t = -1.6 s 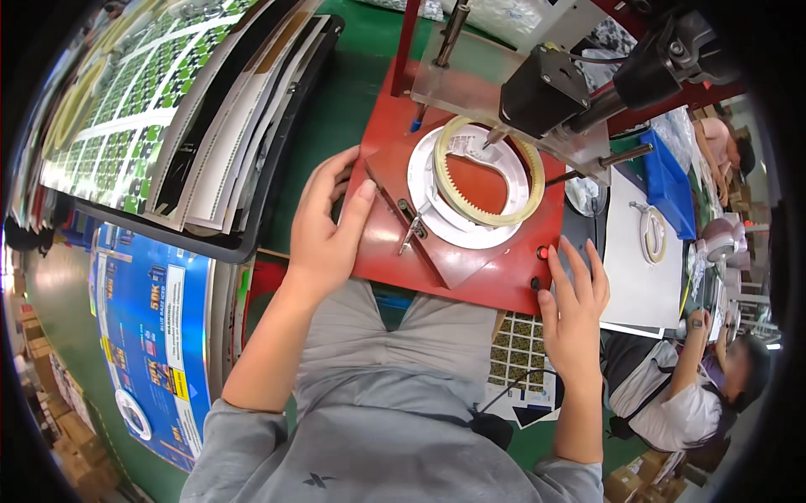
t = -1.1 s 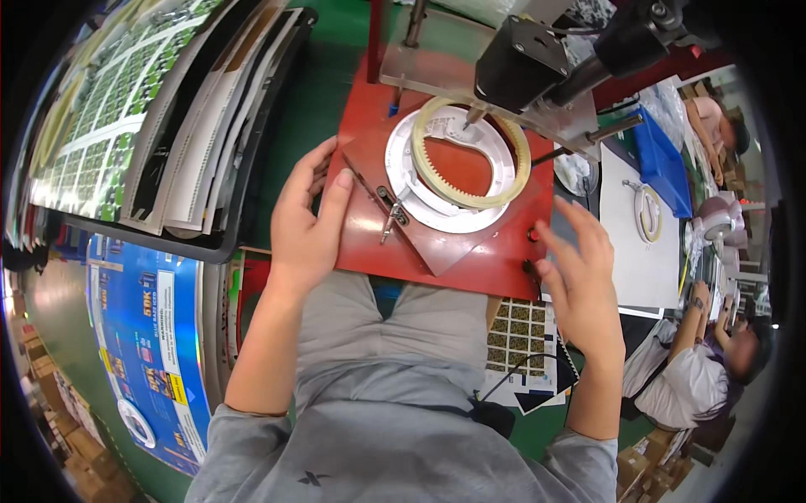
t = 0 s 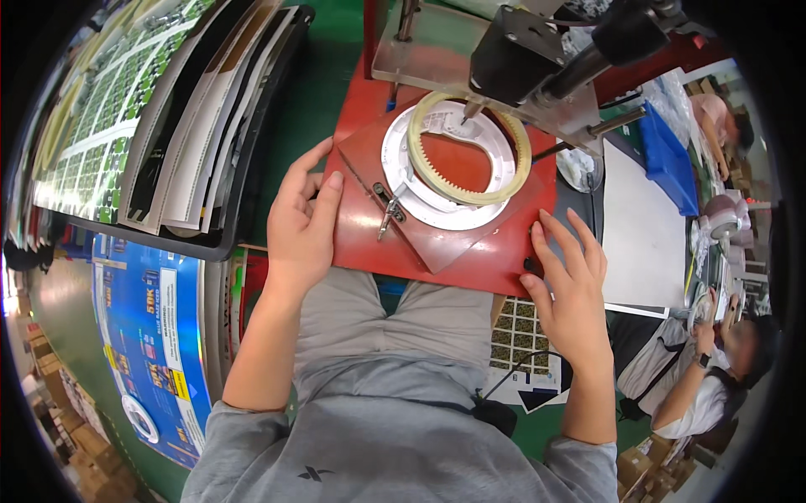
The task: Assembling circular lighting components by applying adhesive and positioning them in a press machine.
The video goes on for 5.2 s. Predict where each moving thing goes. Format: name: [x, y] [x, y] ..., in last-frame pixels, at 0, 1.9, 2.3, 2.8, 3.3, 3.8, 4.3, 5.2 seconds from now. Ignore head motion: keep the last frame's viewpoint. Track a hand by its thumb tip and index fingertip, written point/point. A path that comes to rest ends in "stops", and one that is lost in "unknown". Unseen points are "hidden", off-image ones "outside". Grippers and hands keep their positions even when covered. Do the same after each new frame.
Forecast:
yellowish toothed ring: [469, 147] [472, 146] [465, 147] [461, 147] [463, 144] [462, 160] [453, 162] [451, 162]
left hand: [339, 177]/[333, 143] [409, 207]/[415, 188] [417, 215]/[422, 203] [405, 205]/[405, 195] [400, 225]/[413, 201] [387, 230]/[408, 195] [405, 155]/[395, 142] [413, 148]/[424, 129]
right hand: [530, 276]/[539, 232] [498, 211]/[495, 179] [487, 209]/[476, 185] [475, 204]/[467, 176] [479, 206]/[481, 183] [461, 221]/[460, 199] [453, 216]/[453, 198] [466, 163]/[495, 117]

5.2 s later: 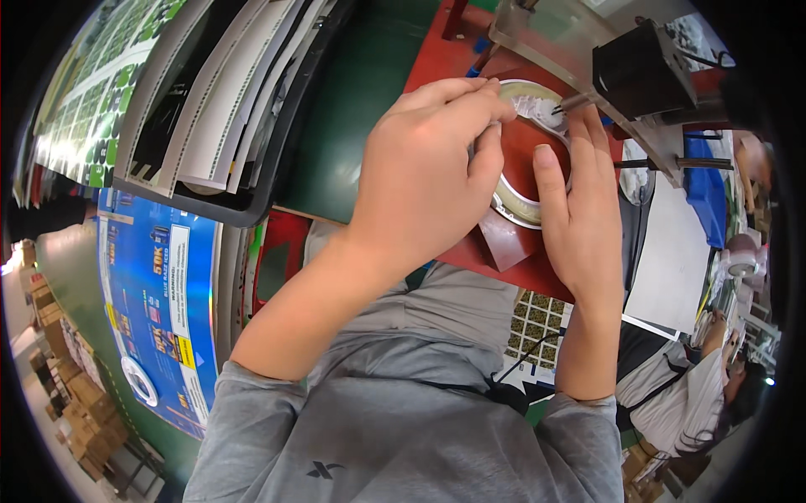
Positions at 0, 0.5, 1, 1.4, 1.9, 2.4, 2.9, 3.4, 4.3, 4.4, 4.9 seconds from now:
yellowish toothed ring: [526, 151] [517, 145] [484, 134] [488, 238] hidden hidden hidden [684, 302] stops
white plastic ring housing: [526, 153] [526, 150] [499, 144] [491, 241] hidden hidden hidden [684, 302] stops
white plastic ring housing: [139, 380] [139, 380] [139, 380] [139, 380] [139, 380] [137, 379] [132, 359] [510, 159] [524, 158] [529, 154] [533, 155]
left hand: [489, 127]/[505, 109] [493, 127]/[483, 90] [500, 161]/[477, 142] [448, 355]/[460, 308] [468, 307]/[468, 286] [138, 348]/[118, 349] [134, 346]/[113, 320] [550, 231]/[584, 184] [453, 120]/[559, 51] unknown

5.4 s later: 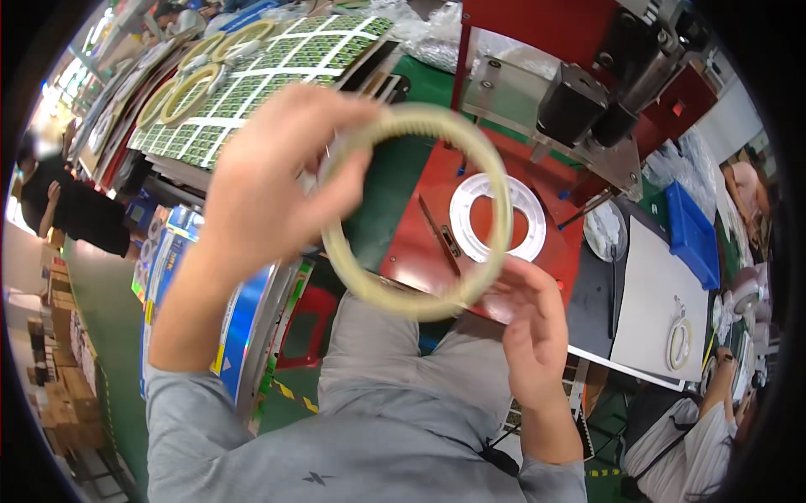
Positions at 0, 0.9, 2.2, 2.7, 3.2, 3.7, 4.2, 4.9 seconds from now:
yellowish toothed ring: [416, 211] [521, 329] [488, 323] [534, 322] [502, 347] [505, 366] [451, 339] [512, 271]
black brush: [613, 292] [613, 292] [641, 265] [596, 316] [542, 306] [563, 405] [626, 287] [612, 265]
left hand: [346, 153]/[371, 110] [450, 344]/[459, 311] [431, 320]/[442, 297] [466, 298]/[495, 265] [439, 301]/[458, 280] [455, 367]/[482, 367] [381, 329]/[397, 310] [470, 247]/[461, 233]
right hand: [498, 326]/[502, 258] [533, 335]/[546, 322] [648, 285]/[644, 283] [612, 346]/[612, 327] [588, 351]/[588, 321] [610, 422]/[599, 395] [627, 305]/[629, 293] [512, 308]/[532, 284]

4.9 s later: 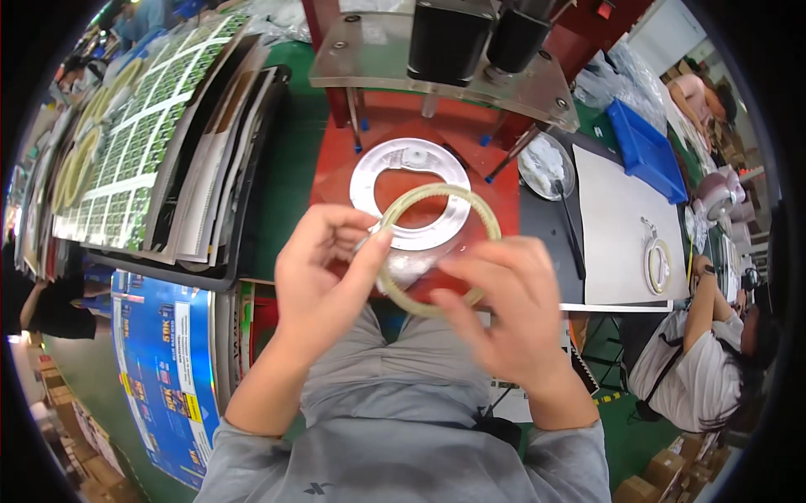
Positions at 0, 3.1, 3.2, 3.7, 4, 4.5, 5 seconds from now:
yellowish toothed ring: [440, 249] [428, 173] [428, 173] [428, 173] [427, 171] [420, 175] [417, 172]
left hand: [384, 235]/[371, 221] [326, 233]/[314, 202] [327, 234]/[315, 202] [327, 232]/[316, 203] [375, 235]/[380, 210] [382, 237]/[383, 226] [374, 234]/[372, 225]
right hand: [450, 292]/[464, 262] [508, 283]/[514, 235] [504, 292]/[518, 235] [502, 243]/[506, 214] [463, 226]/[459, 200] [452, 225]/[439, 209] [440, 224]/[431, 206]

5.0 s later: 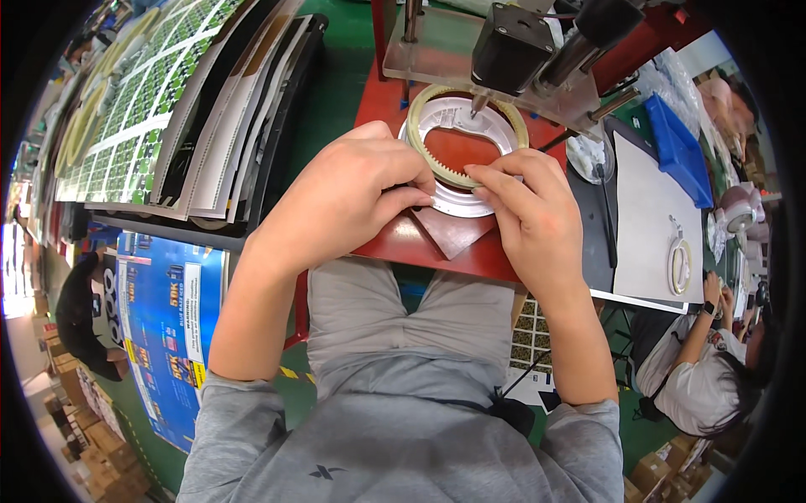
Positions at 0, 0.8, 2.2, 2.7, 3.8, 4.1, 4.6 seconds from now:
white plastic ring housing: [457, 158] [457, 158] [458, 161] [459, 159] [457, 242] [495, 281] [664, 229]
yellowish toothed ring: [467, 136] [479, 145] [462, 160] [461, 158] [463, 253] [496, 284] [664, 229]
left hand: [418, 197]/[417, 187] [407, 226]/[428, 193] [416, 140]/[430, 121] [427, 143]/[429, 122] [412, 307]/[409, 256] [442, 339]/[451, 279] [385, 299]/[387, 289]
right hand: [488, 194]/[482, 173] [485, 209]/[479, 183] [467, 162]/[495, 109] [474, 161]/[500, 113] unknown

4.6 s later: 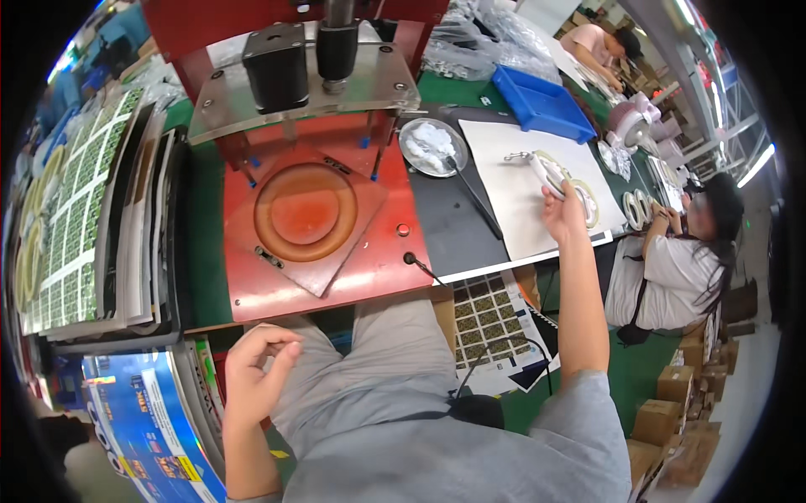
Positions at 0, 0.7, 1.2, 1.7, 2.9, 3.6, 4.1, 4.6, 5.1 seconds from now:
blue printed sheet: [139, 428] [163, 445] [141, 476] [144, 466] [506, 349] [484, 342] stops
white plastic ring housing: hidden hidden hidden hidden [218, 318] [299, 206] [290, 216] stops
yellowish toothed ring: [33, 257] [33, 257] [33, 257] [33, 257] [33, 257] [33, 257] [33, 257] [36, 266] [190, 388]
left hand: [294, 349]/[293, 341] [217, 431]/[160, 419] outside/[156, 494] unknown
right hand: [561, 179]/[546, 179] [476, 245]/[467, 234] [210, 385]/[162, 339] [319, 196]/[316, 172] [538, 389]/[541, 394] [532, 321]/[533, 332] [327, 301]/[310, 234] [322, 365]/[304, 355] [267, 435]/[235, 406]

